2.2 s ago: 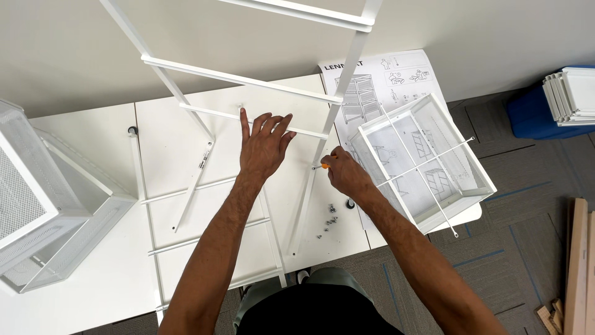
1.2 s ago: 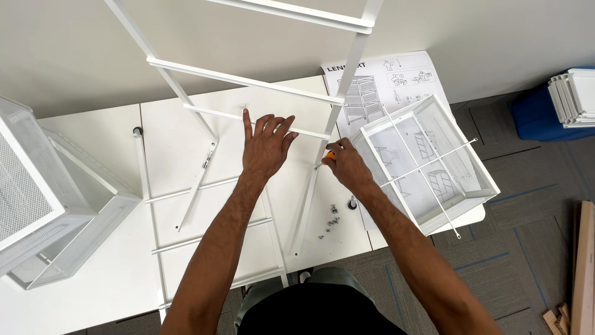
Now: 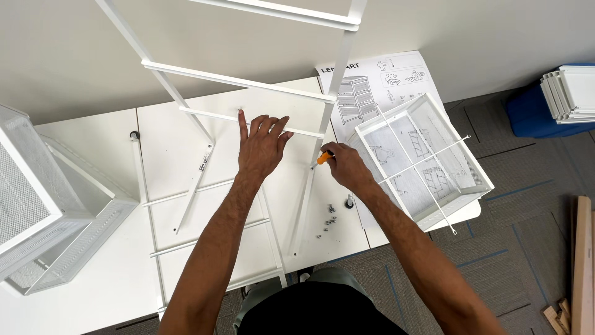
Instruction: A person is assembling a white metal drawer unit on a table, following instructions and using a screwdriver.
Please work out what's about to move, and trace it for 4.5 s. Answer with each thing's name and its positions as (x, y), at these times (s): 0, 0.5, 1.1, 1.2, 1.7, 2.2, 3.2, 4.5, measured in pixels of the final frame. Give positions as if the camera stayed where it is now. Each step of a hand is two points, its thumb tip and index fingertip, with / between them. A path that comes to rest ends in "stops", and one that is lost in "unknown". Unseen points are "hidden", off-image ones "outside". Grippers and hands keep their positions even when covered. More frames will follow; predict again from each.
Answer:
left hand: (292, 133)/(286, 119) (292, 133)/(286, 120) (293, 140)/(288, 116) (291, 141)/(289, 115) (324, 168)/(316, 158) (321, 165)/(315, 155) (281, 128)/(278, 122) (283, 127)/(279, 124)
right hand: (329, 160)/(324, 150) (315, 160)/(322, 155) (313, 152)/(334, 164) (312, 153)/(334, 166) (315, 153)/(337, 164) (325, 165)/(320, 157) (332, 161)/(330, 157) (326, 167)/(320, 163)

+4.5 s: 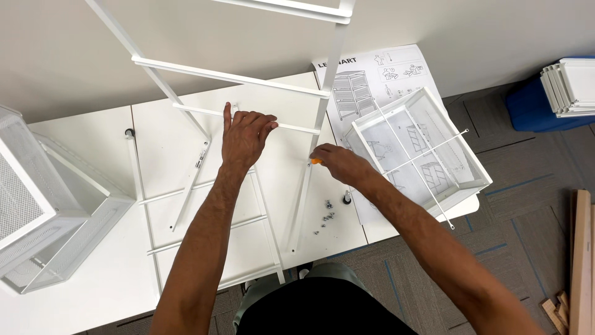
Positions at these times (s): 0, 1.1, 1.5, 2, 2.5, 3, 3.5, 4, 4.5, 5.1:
right hand: (322, 164)/(315, 159) (315, 165)/(317, 154) (309, 157)/(327, 160) (318, 165)/(317, 156) (316, 163)/(326, 157) (327, 169)/(330, 160) (310, 166)/(316, 161) (312, 160)/(314, 166) (318, 170)/(315, 165) (318, 167)/(318, 156)

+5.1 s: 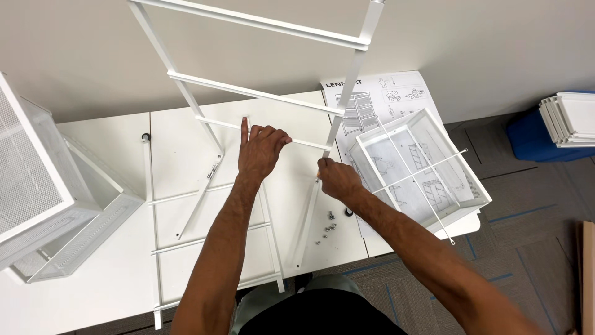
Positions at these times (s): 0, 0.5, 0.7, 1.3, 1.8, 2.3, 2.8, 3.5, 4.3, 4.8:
orange-handled screwdriver: hidden hidden hidden (328, 180) (326, 178) (332, 183) (353, 174) (356, 139) (316, 89) (257, 51)
white metal side frame with rails and attached crossbars: (257, 95) (259, 99) (259, 98) (255, 94) (258, 105) (256, 103) (255, 101) (257, 96) (228, 76) (178, 91)
left hand: (291, 138)/(284, 140) (292, 142)/(286, 144) (293, 142)/(286, 144) (291, 140)/(285, 143) (292, 147)/(285, 146) (294, 147)/(286, 146) (293, 145)/(287, 142) (282, 143)/(280, 130) (157, 99)/(156, 96) (120, 165)/(117, 168)
right hand: (323, 177)/(324, 167) (313, 172)/(329, 174) (324, 168)/(337, 177) (334, 182)/(333, 176) (329, 181)/(335, 175) (331, 181)/(348, 186) (357, 175)/(360, 169) (336, 139)/(351, 134) (302, 91)/(304, 88) (242, 55)/(249, 53)

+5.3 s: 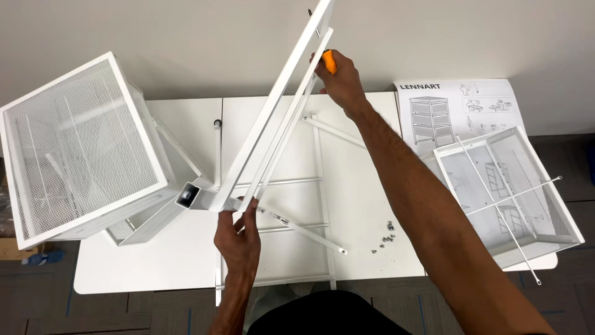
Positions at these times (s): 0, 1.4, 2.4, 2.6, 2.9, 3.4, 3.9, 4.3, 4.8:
orange-handled screwdriver: (327, 57) (330, 219) (361, 211) (374, 205) (382, 208) (369, 211) hidden hidden hidden
white metal side frame with rails and attached crossbars: (281, 126) (269, 132) (318, 135) (336, 128) (347, 131) (343, 135) (345, 135) (341, 136) (354, 139)
left hand: (254, 205)/(243, 200) (276, 210)/(280, 212) (324, 204)/(327, 214) (348, 204)/(348, 214) (368, 207)/(365, 215) (361, 221)/(360, 224) (364, 222)/(361, 227) (361, 224)/(359, 227) (370, 220)/(363, 225)
right hand: (317, 65)/(310, 61) (327, 226)/(332, 216) (361, 216)/(356, 206) (378, 213)/(374, 200) (380, 214)/(378, 205) (367, 217)/(369, 215) (360, 216)/(362, 212) (348, 222)/(361, 218) (360, 207)/(359, 203)

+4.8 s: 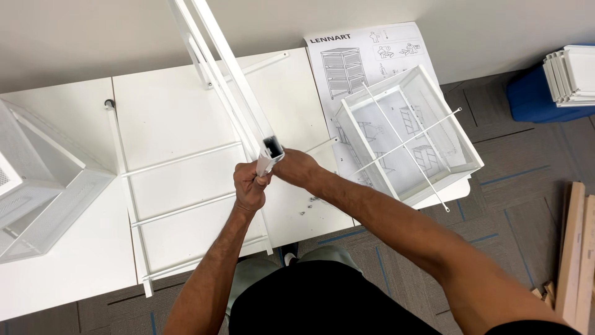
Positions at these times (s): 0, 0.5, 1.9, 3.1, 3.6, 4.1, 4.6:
orange-handled screwdriver: hidden hidden hidden (309, 89) (287, 58) (268, 78) (269, 89)
white metal side frame with rails and attached crossbars: (231, 93) (233, 96) (232, 87) (170, 59) (171, 76) (144, 80) (148, 83)
left hand: (262, 178)/(266, 186) (263, 180)/(269, 185) (264, 181)/(273, 185) (169, 176)/(155, 189) (80, 161)/(83, 165) (44, 93)/(60, 121) (53, 84)/(70, 110)
right hand: (278, 170)/(277, 167) (283, 167)/(282, 163) (280, 174)/(285, 168) (297, 92)/(303, 84) (275, 63)/(267, 50) (264, 84)/(267, 78) (266, 96)/(272, 88)

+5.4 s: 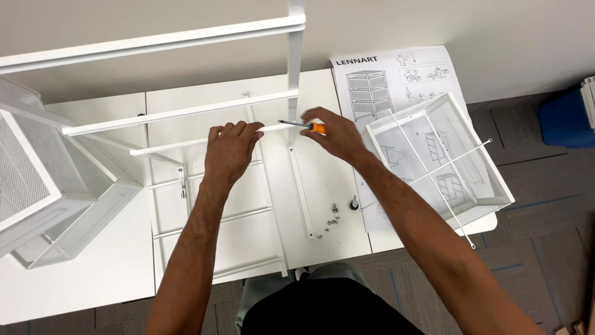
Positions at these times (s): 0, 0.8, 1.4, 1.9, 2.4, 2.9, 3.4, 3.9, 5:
orange-handled screwdriver: (312, 128) (334, 139) (348, 150) (319, 150) (303, 143) (308, 142) (311, 146) (304, 144) (316, 147)
white metal side frame with rails and attached crossbars: (184, 113) (188, 110) (186, 110) (189, 109) (190, 110) (190, 111) (190, 112) (190, 111) (194, 103)
right hand: (302, 133)/(304, 117) (330, 149)/(333, 138) (345, 154)/(339, 156) (327, 158)/(320, 146) (311, 147)/(306, 140) (315, 147)/(311, 136) (317, 152)/(313, 141) (310, 148)/(306, 140) (313, 145)/(323, 147)

